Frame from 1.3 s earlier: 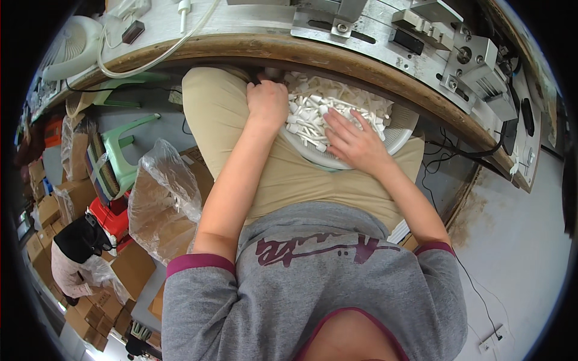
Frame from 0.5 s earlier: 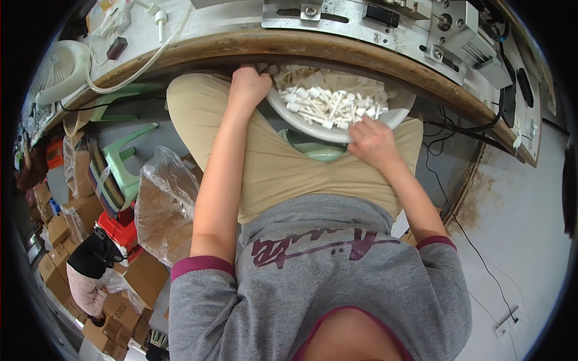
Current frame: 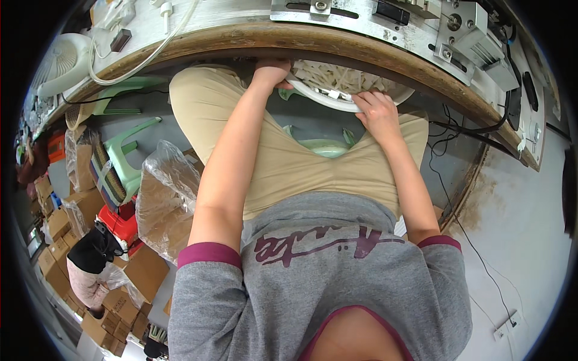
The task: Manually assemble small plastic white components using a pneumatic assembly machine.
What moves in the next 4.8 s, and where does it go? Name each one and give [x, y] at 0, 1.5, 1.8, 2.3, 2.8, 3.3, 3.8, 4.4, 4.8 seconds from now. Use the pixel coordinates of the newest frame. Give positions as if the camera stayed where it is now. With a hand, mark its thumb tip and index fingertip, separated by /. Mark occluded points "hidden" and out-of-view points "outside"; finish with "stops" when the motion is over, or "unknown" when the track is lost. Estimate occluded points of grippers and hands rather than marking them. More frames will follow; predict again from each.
round gray basket of white parts: [343, 74] [347, 88] [345, 97] [339, 104] [374, 95] stops
left hand: [288, 55]/[284, 57] [279, 68]/[269, 48] [273, 81]/[267, 73] [296, 123]/[295, 90] unknown
right hand: [357, 114]/[354, 99] [316, 138]/[316, 131] [341, 138]/[339, 133] [339, 161]/[338, 158] unknown

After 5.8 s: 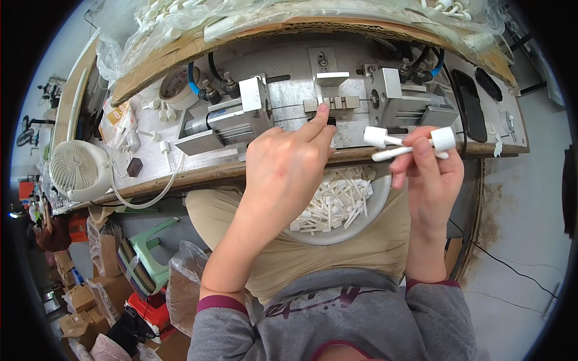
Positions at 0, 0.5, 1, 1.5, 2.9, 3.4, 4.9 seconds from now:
white plastic stem with cap: [320, 99] [323, 125] hidden hidden hidden hidden hidden
white plastic stem with cap: [387, 139] [375, 198] [321, 96] [323, 126] hidden hidden hidden
white plastic stem with cap: [424, 144] [411, 135] [442, 127] [353, 127] hidden hidden hidden
white plastic stem with cap: hidden hidden hidden hidden hidden [259, 107] [346, 164]
left hand: [325, 150]/[328, 130] [354, 216]/[372, 177] [323, 150]/[323, 132] [282, 1]/outside [243, 166]/[222, 143] [182, 141]/[135, 131] [89, 186]/[88, 187]
right hand: [418, 138]/[404, 135] [412, 134]/[389, 136] [460, 147]/[434, 99] [356, 159]/[363, 136] outside [253, 114]/[253, 123] [344, 164]/[335, 167]

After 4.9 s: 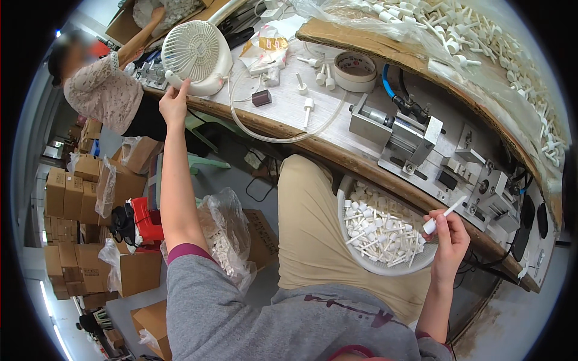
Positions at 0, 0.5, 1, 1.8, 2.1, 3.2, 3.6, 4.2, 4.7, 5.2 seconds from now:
white plastic stem with cap: [441, 218] [448, 219] [452, 153] [455, 160] [456, 160] hidden hidden hidden hidden hidden
white plastic stem with cap: hidden hidden hidden [503, 100] [502, 134] [450, 177] hidden hidden hidden hidden
white plastic stem with cap: hidden hidden hidden hidden hidden hidden hidden [474, 175] [465, 168] [458, 163]
left hand: [189, 81]/[185, 82] [187, 60]/[157, 55] [438, 189]/[460, 160] [436, 200]/[446, 189] [438, 200]/[447, 189] [447, 39]/[443, 36] [486, 70]/[478, 62] [462, 208]/[466, 191] [437, 217]/[439, 203] [438, 199]/[447, 187]
right hand: [440, 217]/[432, 214] [445, 219]/[437, 215] [489, 135]/[474, 127] [496, 104]/[498, 92] [501, 151]/[505, 133] [442, 202]/[450, 188] [445, 200]/[453, 167] [468, 35]/[468, 24] [496, 71]/[495, 66] [509, 101]/[505, 91]

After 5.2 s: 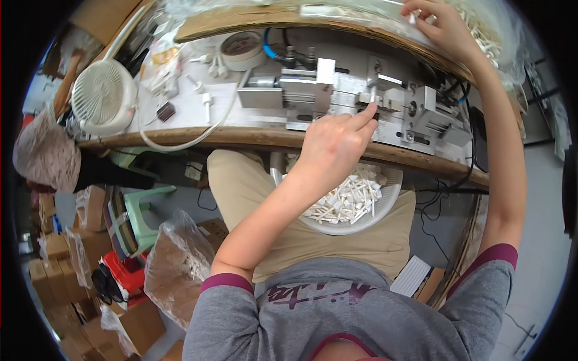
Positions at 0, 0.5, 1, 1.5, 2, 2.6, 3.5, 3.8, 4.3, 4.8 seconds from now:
white plastic stem with cap: hidden [438, 11] [390, 101] [368, 104] [372, 93] hidden hidden hidden hidden hidden
white plastic stem with cap: hidden [463, 22] [421, 135] [420, 137] [431, 134] [365, 101] [382, 141] hidden hidden hidden
white plastic stem with cap: hidden hidden hidden hidden hidden hidden [394, 19] [386, 39] [369, 104] [373, 95]
white plastic stem with cap: hidden hidden hidden hidden hidden hidden hidden hidden [450, 81] [417, 115]
left hand: [366, 139]/[370, 124] [369, 140]/[372, 124] [386, 129]/[392, 99] [359, 139]/[366, 126] [365, 141]/[375, 120] [359, 146]/[366, 131] [381, 162]/[384, 120] [376, 113]/[349, 46] [362, 147]/[369, 130] [374, 136]/[378, 110]
right hand: [416, 20]/[408, 12] [448, 20]/[442, 9] [412, 128]/[408, 109] [419, 134]/[416, 124] [437, 116]/[430, 119] outside [410, 18]/[411, 8] [415, 47]/[406, 16] [442, 97]/[452, 73] [417, 139]/[421, 118]

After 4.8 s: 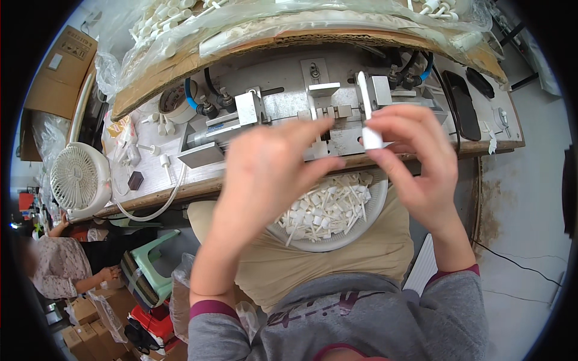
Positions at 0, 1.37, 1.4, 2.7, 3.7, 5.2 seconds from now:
white plastic stem with cap: hidden hidden hidden [303, 129] [317, 118] hidden
white plastic stem with cap: hidden hidden hidden [316, 73] [283, 184] [317, 134]
white plastic stem with cap: hidden hidden hidden [299, 84] [260, 171] [268, 147]
left hand: [328, 157]/[324, 126] [307, 177]/[310, 149] [308, 177]/[311, 150] [334, 136]/[319, 86] [266, 175]/[296, 178] [280, 178]/[264, 142]
right hand: [376, 148]/[374, 123] [413, 6]/outside [407, 6]/outside [324, 127]/[318, 85] [336, 171]/[336, 154] [322, 147]/[319, 121]

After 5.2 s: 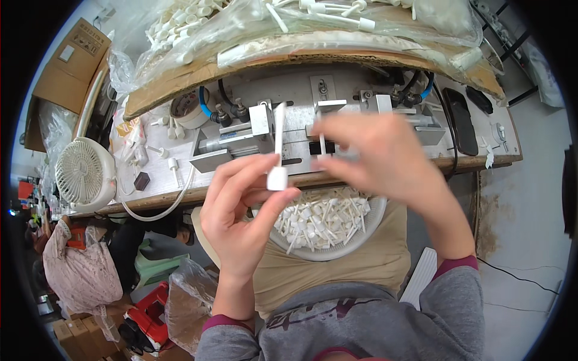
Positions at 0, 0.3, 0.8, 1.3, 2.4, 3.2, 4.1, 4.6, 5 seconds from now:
white plastic stem with cap: [278, 158] [322, 129] [319, 125] hidden hidden hidden hidden hidden hidden
white plastic stem with cap: [354, 22] [350, 24] [345, 110] [319, 119] hidden hidden hidden hidden hidden
white plastic stem with cap: hidden hidden hidden [285, 13] [320, 118] hidden hidden hidden hidden
white plastic stem with cap: hidden hidden hidden hidden [354, 26] [374, 112] [321, 121] [325, 144] hidden
white plastic stem with cap: hidden hidden hidden hidden [378, 33] [433, 130] [414, 112] [349, 148] [319, 120]
left hand: [288, 187]/[275, 153] [328, 177]/[328, 159] [326, 164]/[327, 143] [265, 15]/[271, 10] [327, 173]/[326, 155] [324, 177]/[328, 159] [325, 173]/[328, 155] [303, 32]/[302, 20] [309, 12]/[284, 4]
right hand: [327, 160]/[325, 135] [361, 24]/[360, 18] [359, 136]/[353, 110] [329, 170]/[331, 159] [370, 28]/[351, 15] [399, 117]/[395, 99] [447, 103]/[385, 97] [356, 176]/[358, 157] [334, 169]/[331, 160]

